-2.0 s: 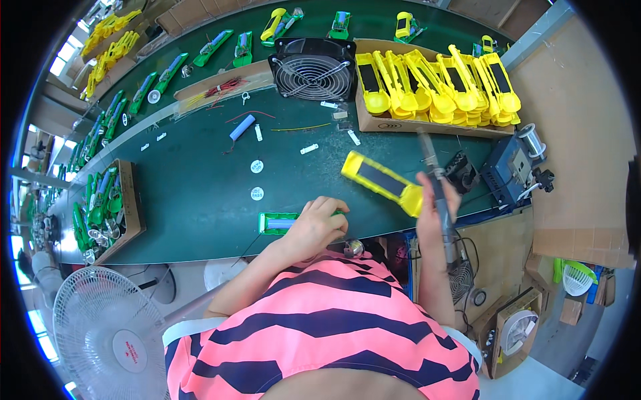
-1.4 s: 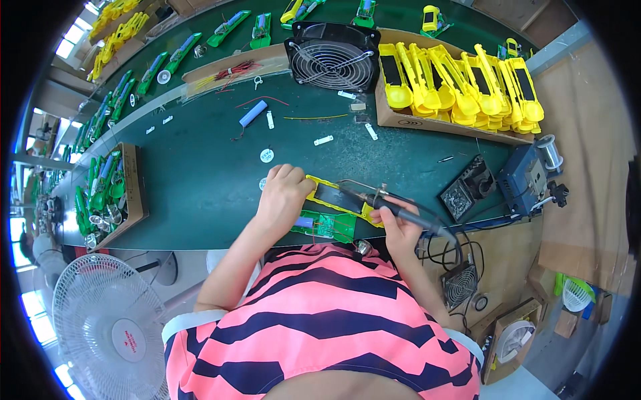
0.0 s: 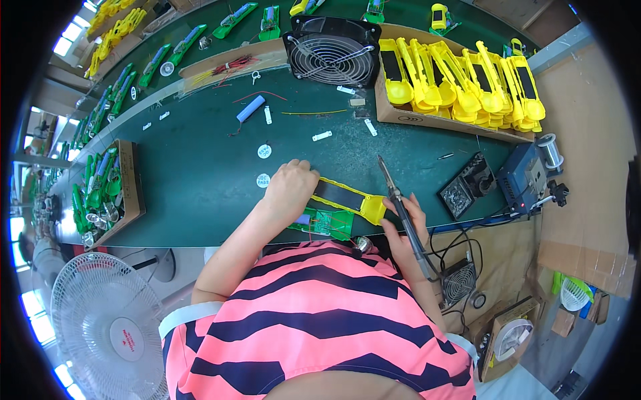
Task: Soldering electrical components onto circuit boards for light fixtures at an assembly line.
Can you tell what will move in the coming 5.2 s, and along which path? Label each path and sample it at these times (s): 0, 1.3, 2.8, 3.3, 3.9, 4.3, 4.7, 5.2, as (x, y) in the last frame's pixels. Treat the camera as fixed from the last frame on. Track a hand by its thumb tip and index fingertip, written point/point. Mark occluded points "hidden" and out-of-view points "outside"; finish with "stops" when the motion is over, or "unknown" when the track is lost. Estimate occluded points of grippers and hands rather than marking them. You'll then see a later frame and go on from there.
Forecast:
soldering iron: (403, 213) (384, 207) (380, 216) (372, 201) (398, 231) (400, 226) (399, 224) (408, 222)
yellow housing with solar panel: (345, 199) (324, 191) (323, 189) (328, 175) stops
green housing with circuit board: (317, 222) (317, 222) (317, 222) (323, 200) stops
left hand: (299, 186)/(307, 184) (330, 199)/(333, 196) (328, 194)/(328, 194) (314, 218)/(318, 210) (322, 208)/(320, 203) stops
right hand: (386, 218)/(398, 201) (364, 210)/(372, 191) (367, 229)/(378, 203) (352, 220)/(361, 178) (381, 226)/(383, 217) (385, 222)/(390, 214) (380, 221)/(387, 212) (391, 220)/(398, 207)

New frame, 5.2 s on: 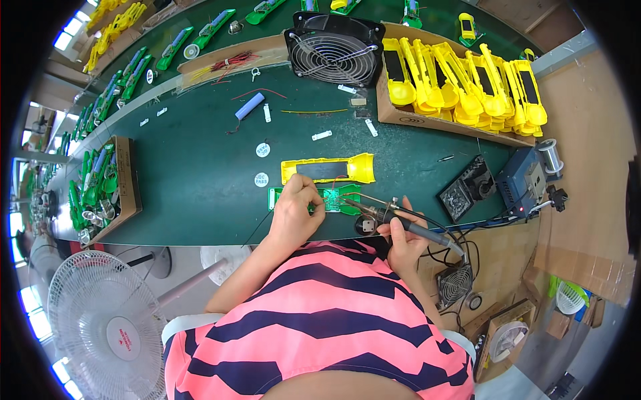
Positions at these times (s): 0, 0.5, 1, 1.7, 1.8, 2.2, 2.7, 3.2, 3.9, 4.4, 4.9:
soldering iron: (407, 224) (407, 228) (403, 228) (405, 228) (404, 228) (404, 228) (414, 226) (436, 225) (457, 216) (450, 223) (463, 220)
yellow housing with solar panel: (327, 170) (327, 170) (327, 170) (327, 170) (327, 170) (327, 170) (327, 170) (320, 168) (280, 22) hidden hidden
green housing with circuit board: (319, 199) (319, 199) (319, 199) (319, 199) (319, 199) (319, 199) (319, 199) (319, 199) (301, 41) (268, 8) (272, 5)
green housing with circuit board: (264, 9) (264, 9) (264, 9) (264, 9) (264, 9) (264, 9) (264, 9) (264, 9) (264, 9) (264, 9) outside
left hand: (318, 206)/(315, 204) (321, 208)/(317, 196) (290, 210)/(294, 194) (315, 217)/(322, 208) (315, 218)/(322, 208) (315, 218)/(322, 208) (315, 217)/(322, 208) (275, 165)/(283, 149) (249, 69)/(223, 48) (273, 2)/outside outside
right hand: (390, 222)/(397, 209) (388, 224)/(394, 214) (384, 225)/(390, 214) (385, 225)/(391, 214) (384, 224)/(390, 213) (381, 225)/(388, 214) (394, 221)/(400, 210) (420, 217)/(426, 207) (445, 206)/(450, 202) (437, 213)/(442, 210) (448, 210)/(458, 202)

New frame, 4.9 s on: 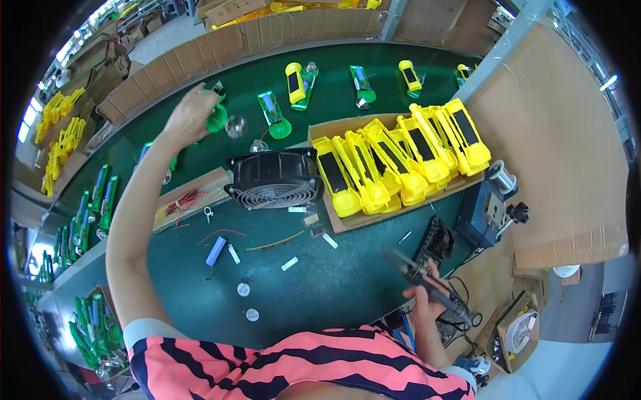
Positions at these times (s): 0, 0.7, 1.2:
soldering iron: (431, 287) (448, 205) (373, 301)
green housing with circuit board: (202, 129) (209, 143) (209, 143)
green housing with circuit board: (214, 112) (289, 331) (289, 335)
yellow housing with solar panel: hidden (408, 173) (329, 279)
left hand: (206, 124)/(212, 102) (310, 331)/(297, 290) (254, 330)/(257, 320)
right hand: (415, 284)/(422, 273) (427, 200)/(440, 187) (359, 299)/(359, 289)

